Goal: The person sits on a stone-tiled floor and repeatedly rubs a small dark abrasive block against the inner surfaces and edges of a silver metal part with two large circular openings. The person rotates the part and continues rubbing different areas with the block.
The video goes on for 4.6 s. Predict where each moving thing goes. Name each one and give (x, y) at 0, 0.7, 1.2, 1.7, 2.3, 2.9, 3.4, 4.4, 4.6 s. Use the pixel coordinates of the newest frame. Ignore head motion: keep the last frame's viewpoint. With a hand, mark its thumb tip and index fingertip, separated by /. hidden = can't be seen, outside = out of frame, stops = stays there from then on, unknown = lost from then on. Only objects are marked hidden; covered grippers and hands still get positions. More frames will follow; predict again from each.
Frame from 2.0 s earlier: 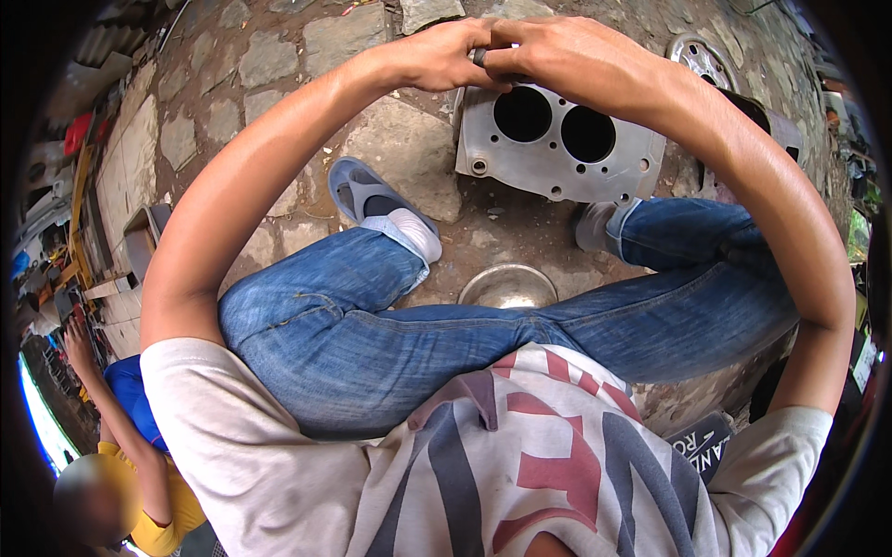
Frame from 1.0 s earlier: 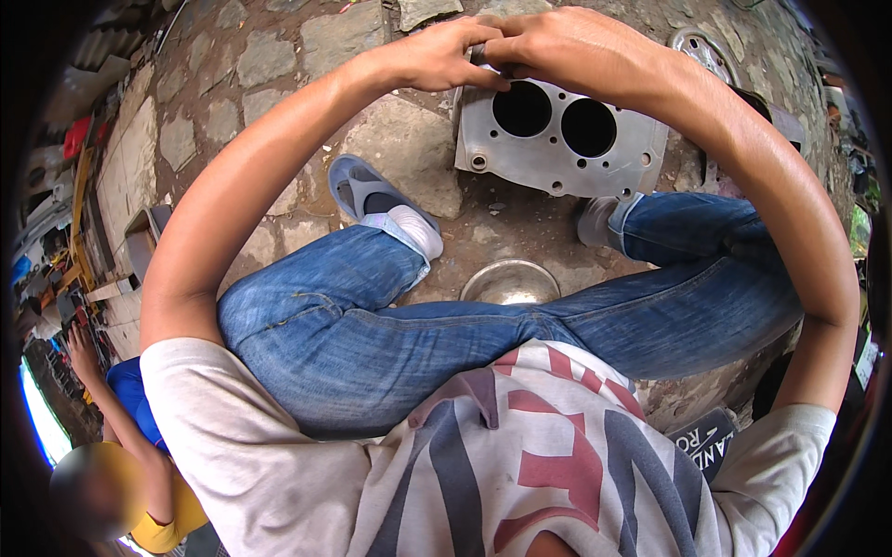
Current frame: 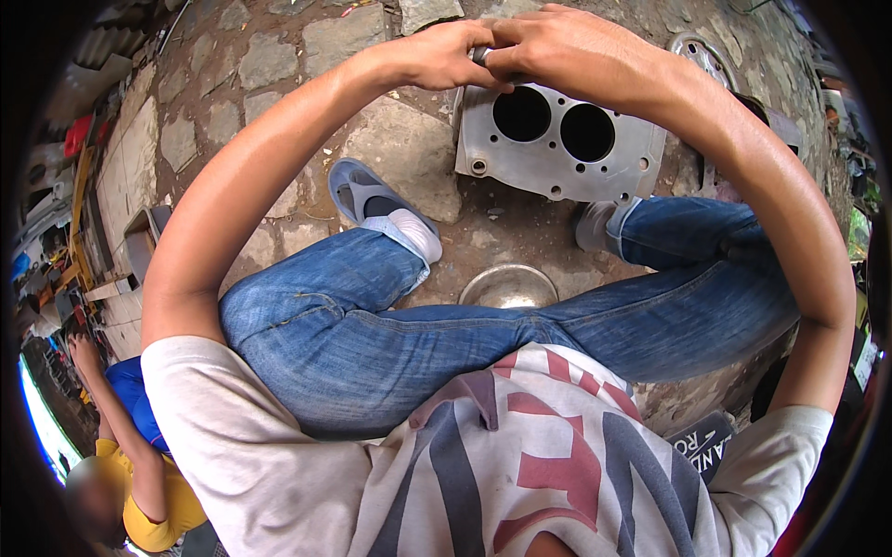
small dark roll of sandpaper: (481, 56) (480, 56) (482, 57) (506, 59) (485, 59) (507, 64) (485, 56) hidden hidden
left hand: (512, 95)/(510, 62) (514, 94)/(516, 63) (507, 90)/(518, 60) (500, 89)/(506, 55) (510, 96)/(514, 68) (510, 98)/(527, 61) (507, 92)/(519, 59) outside unknown
right hand: (504, 66)/(497, 51) (518, 64)/(507, 49) (528, 59)/(513, 48) (527, 66)/(520, 51) (515, 69)/(508, 54) (517, 73)/(509, 57) (518, 72)/(498, 50) unknown

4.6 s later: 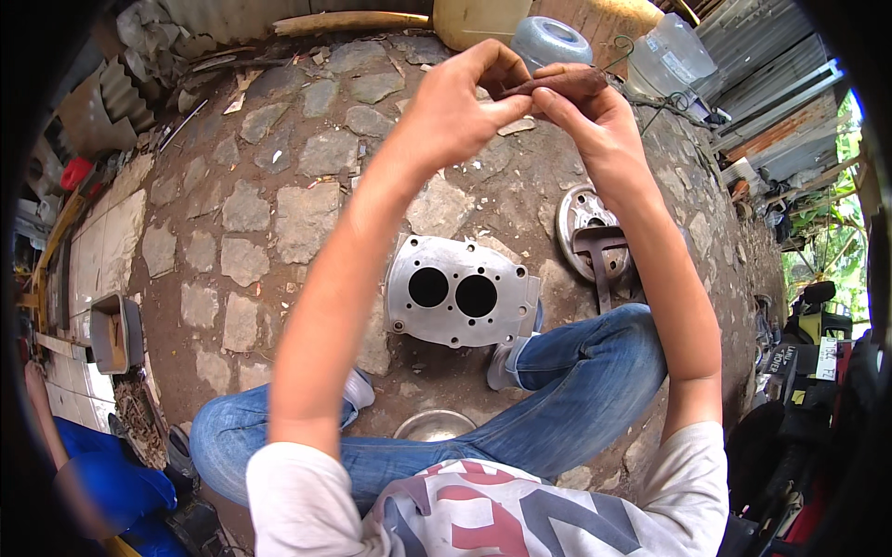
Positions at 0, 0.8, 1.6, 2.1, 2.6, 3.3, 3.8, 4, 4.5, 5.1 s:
small dark roll of sandpaper: (560, 85) (487, 187) (478, 184) (446, 255) (433, 260) stops
left hand: (536, 104)/(519, 80) (476, 204)/(458, 185) (474, 199)/(468, 178) (346, 223)/(352, 214) (320, 237)/(324, 225) (320, 230)/(328, 216) (318, 232)/(324, 219) (317, 232)/(323, 217) (316, 234)/(322, 219) (370, 214)/(373, 207)
right hand: (539, 94)/(533, 78) (484, 201)/(474, 171) (484, 197)/(475, 181) (447, 263)/(443, 249) (438, 266)/(436, 254) (432, 270)/(439, 252) (436, 269)/(434, 252) (423, 269)/(419, 245) (429, 269)/(429, 254) (430, 271)/(435, 247)

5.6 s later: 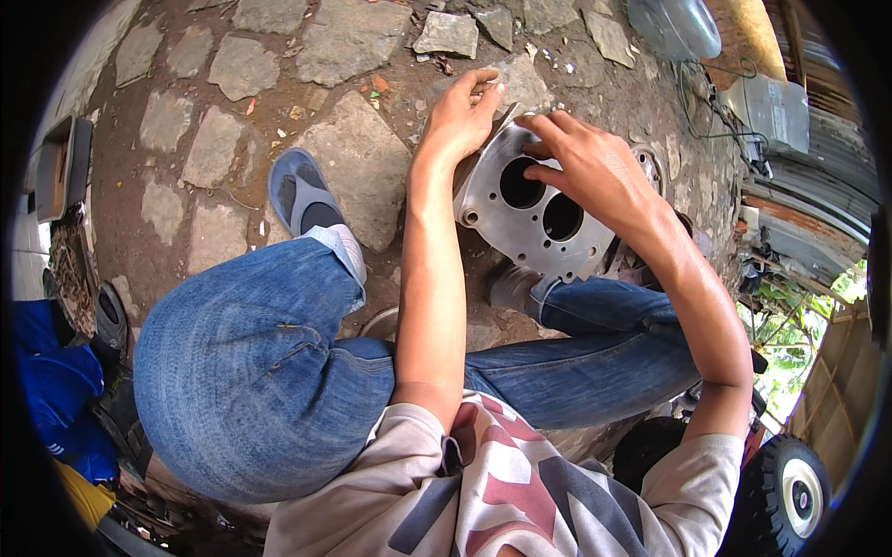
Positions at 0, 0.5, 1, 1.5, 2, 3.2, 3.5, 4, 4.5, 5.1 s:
small dark roll of sandpaper: (537, 149) (541, 145) (530, 136) (511, 133) (523, 148) (509, 130) (522, 135) (521, 138) (504, 123) (508, 128)
left hand: (502, 88)/(491, 80) (517, 151)/(528, 125) (519, 159)/(527, 132) (454, 139)/(491, 107) (500, 158)/(531, 133) (511, 164)/(526, 137) (501, 158)/(511, 135) (498, 154)/(510, 124) (498, 151)/(518, 133) (506, 155)/(524, 135)
right hand: (531, 156)/(544, 138) (539, 160)/(552, 137) (542, 157)/(552, 130) (523, 160)/(522, 109) (538, 168)/(523, 118) (536, 158)/(538, 123) (545, 162)/(547, 125) (553, 149)/(541, 130) (548, 152)/(536, 132) (534, 162)/(527, 146)

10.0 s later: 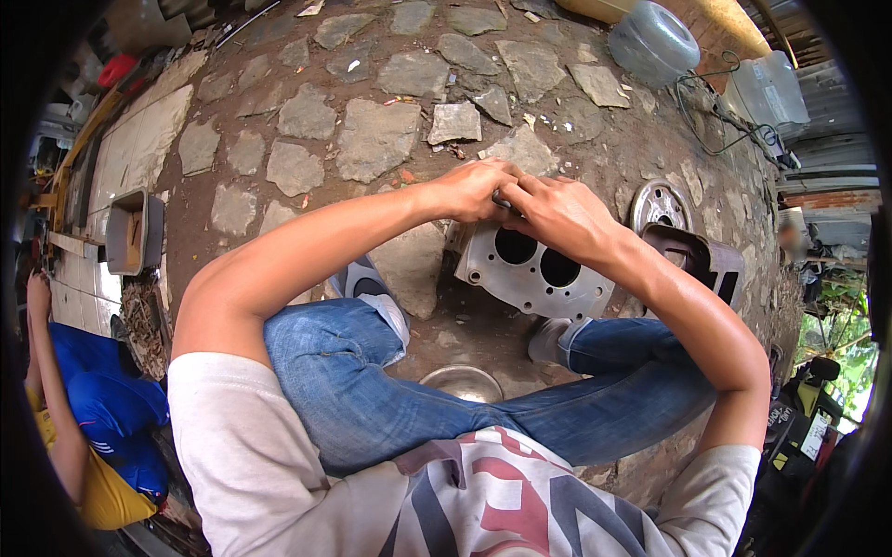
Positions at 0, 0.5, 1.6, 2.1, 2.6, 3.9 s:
left hand: (510, 222)/(523, 195) (515, 226)/(525, 200) (509, 223)/(524, 195) (503, 220)/(519, 193) (502, 223)/(506, 205) (501, 223)/(507, 212)
right hand: (515, 220)/(512, 200) (520, 222)/(516, 196) (515, 224)/(513, 205) (517, 224)/(510, 205) (528, 197)/(529, 172) (530, 216)/(501, 218)

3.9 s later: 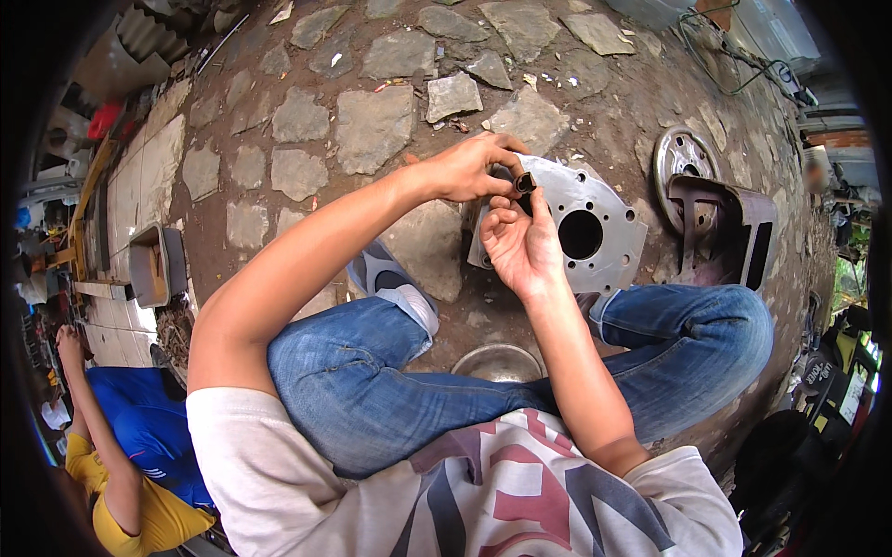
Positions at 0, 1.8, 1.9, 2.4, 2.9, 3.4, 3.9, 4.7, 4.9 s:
left hand: (512, 197)/(517, 184) (502, 202)/(508, 185) (505, 202)/(505, 185) (503, 195)/(524, 183) (500, 198)/(519, 182) (495, 196)/(517, 179) (505, 197)/(518, 175) (501, 203)/(534, 174) (501, 195)/(513, 180)
right hand: (541, 185)/(510, 192) (533, 194)/(497, 196) (533, 195)/(500, 194) (535, 189)/(500, 190) (532, 190)/(494, 192) (533, 193)/(494, 193) (532, 192)/(495, 195) (531, 196)/(495, 196) (533, 201)/(504, 195)

